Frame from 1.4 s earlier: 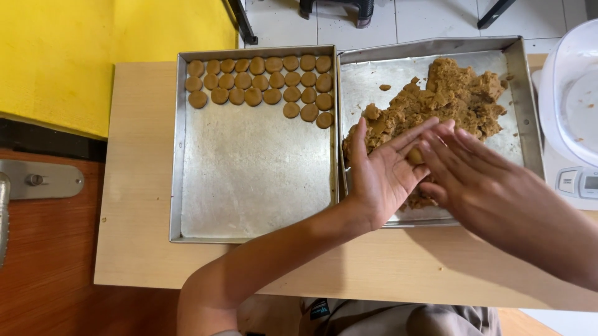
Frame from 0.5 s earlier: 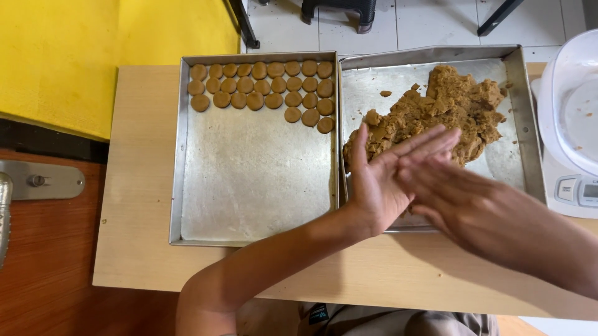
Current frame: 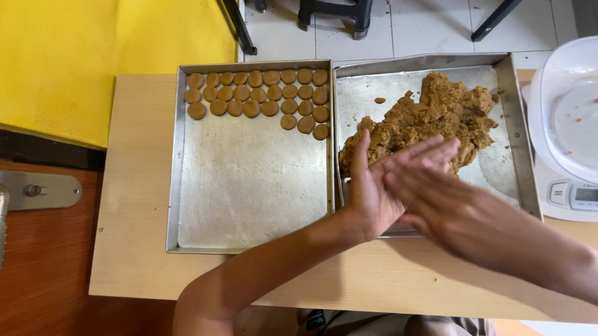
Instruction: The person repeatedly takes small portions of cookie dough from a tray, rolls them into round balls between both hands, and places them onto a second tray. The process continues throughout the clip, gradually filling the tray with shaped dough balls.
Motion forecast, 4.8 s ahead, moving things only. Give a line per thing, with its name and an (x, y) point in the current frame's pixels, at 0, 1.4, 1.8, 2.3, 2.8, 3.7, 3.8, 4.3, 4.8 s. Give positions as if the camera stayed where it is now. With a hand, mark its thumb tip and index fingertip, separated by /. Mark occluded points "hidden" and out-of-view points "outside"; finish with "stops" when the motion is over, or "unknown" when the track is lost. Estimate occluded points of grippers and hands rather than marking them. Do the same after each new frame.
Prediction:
left hand: (368, 130)/(443, 140) (356, 128)/(431, 129) (374, 156)/(429, 97) (374, 123)/(443, 129) (358, 124)/(438, 120) (358, 120)/(426, 116) (355, 120)/(423, 115) (355, 124)/(430, 116) (347, 121)/(419, 111)
right hand: (407, 239)/(382, 190) (387, 231)/(393, 136) (365, 250)/(358, 145) (474, 139)/(406, 83) (371, 224)/(358, 134) (417, 173)/(398, 154) (414, 181)/(400, 163) (406, 176)/(395, 169) (397, 181)/(389, 173)

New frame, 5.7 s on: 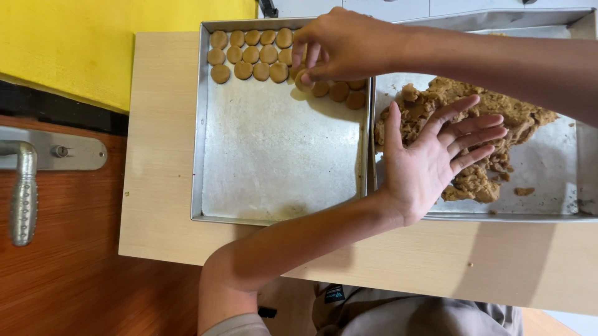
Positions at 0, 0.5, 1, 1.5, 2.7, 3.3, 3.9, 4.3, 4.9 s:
small cookie dough ball: (409, 92) (409, 92) (409, 92) (409, 92) (409, 92) (414, 90) (438, 81) (447, 141) (441, 153)
left hand: (393, 103)/(478, 101) (399, 104)/(474, 108) (404, 105)/(472, 116) (400, 106)/(478, 106) (399, 104)/(478, 105) (408, 103)/(479, 109) (410, 99)/(487, 117) (402, 100)/(475, 109) (396, 100)/(480, 102)
right hand: (301, 84)/(298, 73) (318, 84)/(300, 89) (316, 89)/(295, 94) (397, 47)/(375, 32) (421, 67)/(415, 70) (415, 91)/(405, 85) (446, 73)/(431, 77) (463, 140)/(441, 134) (440, 198)/(431, 162)

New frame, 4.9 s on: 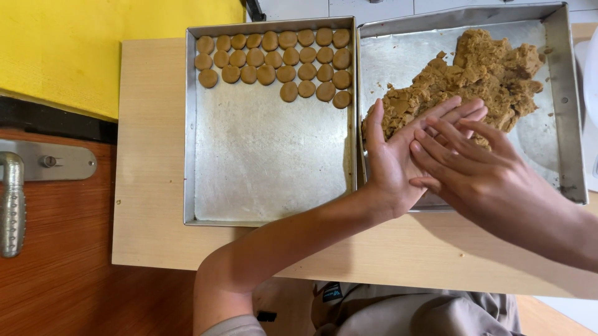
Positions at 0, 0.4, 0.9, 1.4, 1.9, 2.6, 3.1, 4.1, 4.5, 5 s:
small cookie dough ball: (423, 149) (419, 157) (418, 155) hidden hidden hidden hidden hidden (421, 167) (418, 163)
left hand: (378, 100)/(460, 98) (382, 98)/(466, 102) (378, 105)/(465, 108) (372, 106)/(465, 109) (376, 110)/(460, 114) (375, 113)/(460, 120) (374, 115)/(456, 121) (377, 117)/(463, 120) (373, 117)/(457, 119) (373, 119)/(458, 122)
right hand: (427, 193)/(416, 158) (450, 167)/(425, 144) (429, 158)/(422, 152) (419, 180)/(410, 158) (419, 187)/(410, 154) (435, 205)/(416, 172) (436, 205)/(410, 159) (450, 216)/(418, 177) (469, 218)/(426, 179) (448, 226)/(416, 180)

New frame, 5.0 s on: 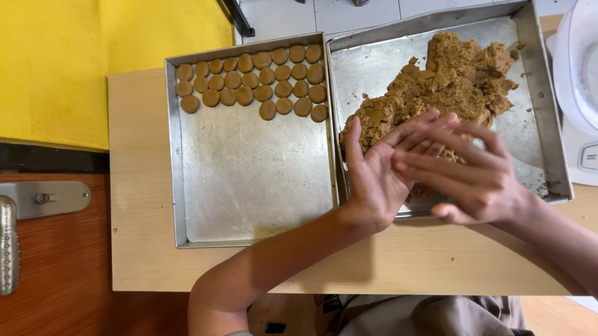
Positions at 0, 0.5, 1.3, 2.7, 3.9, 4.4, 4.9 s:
small cookie dough ball: (400, 158) (397, 155) hidden (402, 169) hidden (394, 166) (407, 178)
right hand: (433, 218)/(401, 175) (435, 197)/(401, 153) (442, 215)/(408, 166) (439, 218)/(407, 176) (423, 214)/(386, 165) (423, 203)/(391, 161) (443, 212)/(412, 189)

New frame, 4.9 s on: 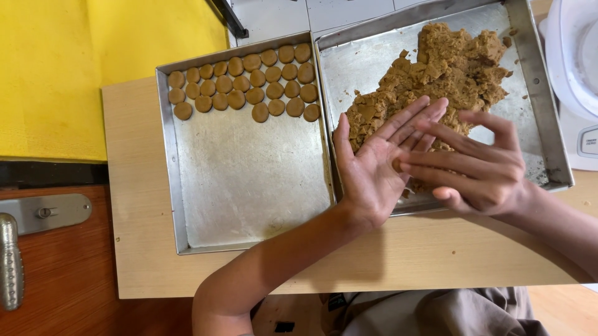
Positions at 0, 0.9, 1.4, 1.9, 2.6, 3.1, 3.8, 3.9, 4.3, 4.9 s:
small cookie dough ball: (398, 165) (393, 158) (390, 154) (390, 159) (391, 167) (386, 159) (380, 148) stops
pinch of cookie dough: hidden hidden hidden hidden hidden hidden hidden hidden (451, 72) (462, 64)
left hand: (342, 114)/(426, 99) (334, 118)/(418, 99) (343, 117)/(423, 103) (340, 119)/(428, 102) (346, 118)/(426, 101) (347, 118)/(426, 100) (339, 116)/(408, 94) (338, 115)/(410, 95) (336, 112)/(411, 94) (329, 113)/(409, 95)
right hand: (435, 197)/(405, 177) (418, 232)/(386, 188) (431, 198)/(397, 156) (431, 244)/(388, 192) (442, 215)/(403, 171) (428, 241)/(385, 184) (459, 83)/(436, 59) (451, 88)/(439, 61) (457, 76)/(452, 61) (456, 69)/(462, 58)

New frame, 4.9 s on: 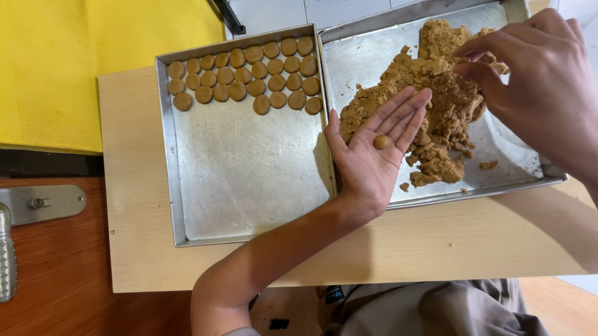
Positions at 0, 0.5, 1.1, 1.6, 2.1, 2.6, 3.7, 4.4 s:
pinch of cookie dough: (461, 62) (400, 136) (388, 141) hidden hidden hidden hidden hidden
left hand: (330, 107)/(409, 91) (335, 107)/(414, 89) (340, 104)/(418, 90) (336, 106)/(407, 94) (326, 109)/(402, 86) (330, 108)/(405, 88) (346, 103)/(425, 89) (323, 108)/(404, 82)
right hand: (454, 66)/(460, 55) (408, 142)/(406, 123) (399, 148)/(394, 137) (431, 115)/(428, 92) (448, 110)/(437, 91) (433, 112)/(434, 89) (398, 164)/(387, 143) (402, 201)/(378, 155)

